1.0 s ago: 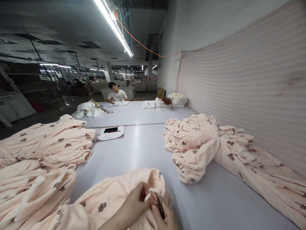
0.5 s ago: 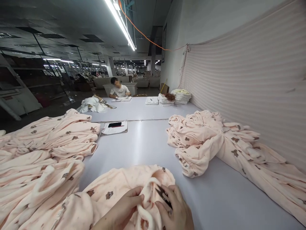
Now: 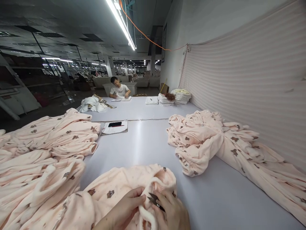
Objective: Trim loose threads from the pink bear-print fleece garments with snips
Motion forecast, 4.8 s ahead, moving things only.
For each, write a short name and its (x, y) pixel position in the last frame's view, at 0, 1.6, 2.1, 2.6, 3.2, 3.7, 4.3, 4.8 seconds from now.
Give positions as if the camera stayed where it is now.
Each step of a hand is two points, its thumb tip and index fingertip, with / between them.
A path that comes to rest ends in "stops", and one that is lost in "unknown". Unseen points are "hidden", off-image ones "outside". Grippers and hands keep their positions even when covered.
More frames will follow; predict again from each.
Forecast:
pink bear-print fleece garment: (130, 195) (133, 193) (132, 194) (131, 190) (132, 188) (128, 190) (122, 195) (118, 211)
black thread snips: (156, 203) (162, 200) (163, 189) (162, 195) (164, 184) (156, 192) (158, 195) (171, 215)
left hand: (149, 196)/(149, 199) (139, 184)/(138, 174) (117, 196)/(117, 186) (146, 192)/(147, 188) (144, 184)/(146, 185) (142, 191)/(146, 184) (137, 204)/(144, 195) (143, 227)/(147, 215)
right hand: (158, 202)/(153, 192) (157, 194)/(156, 191) (160, 188)/(158, 182) (157, 192)/(157, 187) (159, 182)/(157, 182) (153, 188)/(151, 186) (152, 191)/(152, 187) (159, 216)/(158, 211)

